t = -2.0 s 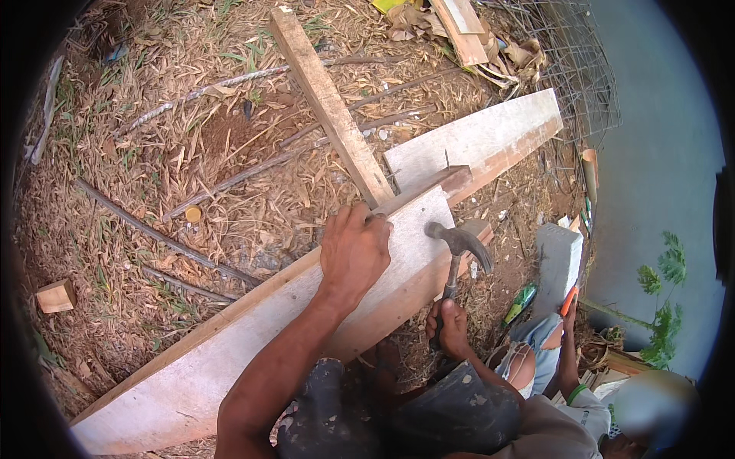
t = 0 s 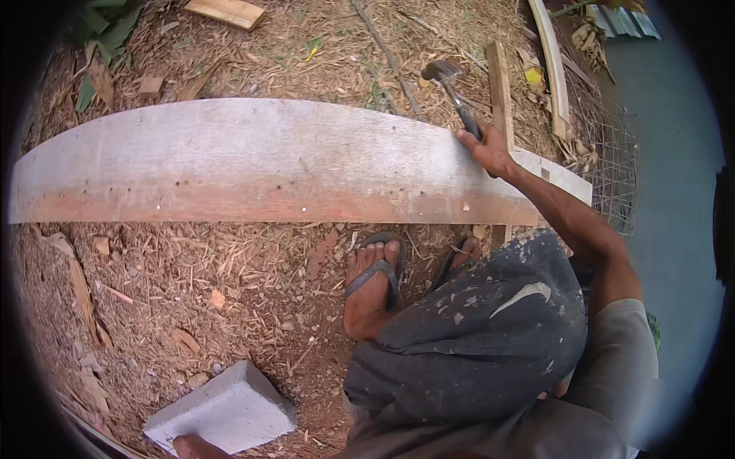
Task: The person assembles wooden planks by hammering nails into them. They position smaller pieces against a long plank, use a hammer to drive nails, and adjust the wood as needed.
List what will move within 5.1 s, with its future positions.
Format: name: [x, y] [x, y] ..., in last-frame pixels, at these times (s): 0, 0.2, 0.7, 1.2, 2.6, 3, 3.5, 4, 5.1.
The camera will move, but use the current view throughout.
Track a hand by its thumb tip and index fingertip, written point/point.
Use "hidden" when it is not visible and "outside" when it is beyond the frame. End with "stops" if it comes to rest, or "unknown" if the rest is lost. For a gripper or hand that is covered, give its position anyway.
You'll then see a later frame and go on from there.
claw hammer: [456, 101] [498, 91] [533, 209] [527, 235] [537, 204] [537, 205] [539, 208] [544, 196] [605, 261]
long curved plywood plank assembly: [258, 163] [339, 172] [417, 161] [446, 163] [425, 161] [429, 163] [423, 167] [397, 174] [413, 179]
small metal nail: hidden hidden hidden [505, 192] [497, 164] [499, 164] [497, 165] [488, 163] [488, 163]
left hand: [142, 402]/[143, 406] [114, 379]/[109, 379] [479, 184]/[490, 175] [500, 190]/[515, 175] [493, 164]/[501, 157] [495, 164]/[501, 159] [492, 164]/[499, 159] [494, 141]/[470, 149] [520, 170]/[492, 164]
right hand: [471, 137]/[476, 133] [505, 126]/[510, 132] [523, 221]/[518, 232] [514, 245]/[512, 254] [534, 217]/[527, 222] [534, 218]/[528, 224] [536, 213]/[530, 221] [545, 216]/[533, 224] [578, 237]/[559, 232]

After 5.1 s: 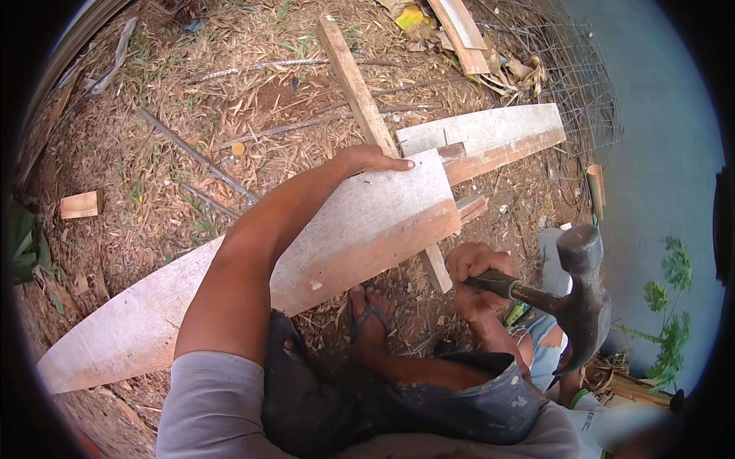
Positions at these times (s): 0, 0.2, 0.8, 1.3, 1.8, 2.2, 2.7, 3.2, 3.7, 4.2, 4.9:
claw hammer: [546, 301] [396, 222] [432, 207] [434, 203] [435, 200] [405, 217] [402, 210] [400, 220] [403, 213] [421, 195] [407, 206]
right hand: [478, 287]/[462, 267] [410, 245]/[417, 255] [426, 240]/[424, 247] [436, 235]/[436, 248] [438, 244]/[436, 247] [415, 246]/[425, 250] [413, 242]/[422, 250] [409, 253]/[421, 263] [413, 237]/[424, 248] [429, 245]/[430, 260] [411, 245]/[415, 258]

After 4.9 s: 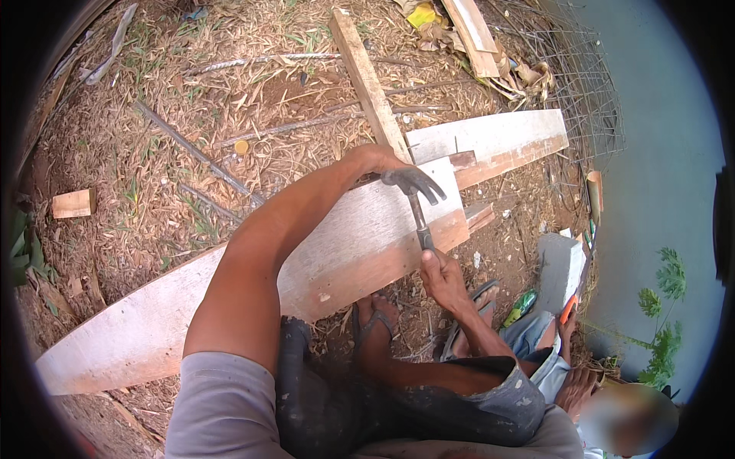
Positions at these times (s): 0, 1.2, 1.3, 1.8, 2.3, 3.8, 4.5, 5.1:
claw hammer: [417, 212] [444, 118] [413, 145] [400, 156] [451, 204] [392, 235] [317, 323] [321, 407]
long curved plywood plank assembly: [285, 273] [290, 295] [288, 295] [285, 291] [287, 289] [248, 288] [173, 309] [173, 309]
left hand: [420, 178]/[400, 164] [344, 233]/[351, 196] [345, 232]/[354, 198] [346, 232]/[359, 200] [354, 231]/[358, 188] [297, 243]/[291, 209] [217, 437]/[205, 419] outside
right hand: [421, 252]/[423, 265] [446, 153]/[443, 159] [430, 168]/[440, 175] [417, 146]/[429, 158] [450, 236]/[452, 241] [388, 260]/[387, 277] [320, 359]/[333, 369] [320, 439]/[337, 438]

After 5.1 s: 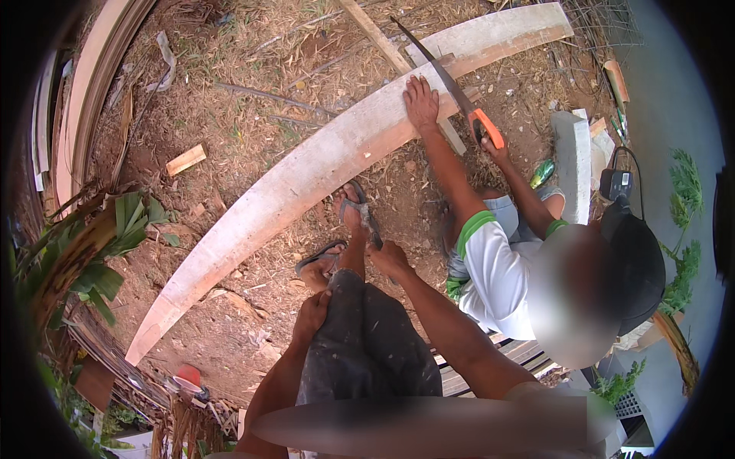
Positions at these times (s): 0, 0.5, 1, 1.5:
claw hammer: [370, 225] [372, 284] [346, 329] [318, 357]
left hand: [328, 292]/[328, 293] [282, 316]/[290, 310] [243, 355]/[246, 355] [230, 384]/[232, 375]
right hand: [368, 244]/[382, 251] [369, 298]/[377, 308] [337, 350]/[352, 352] [310, 364]/[321, 362]

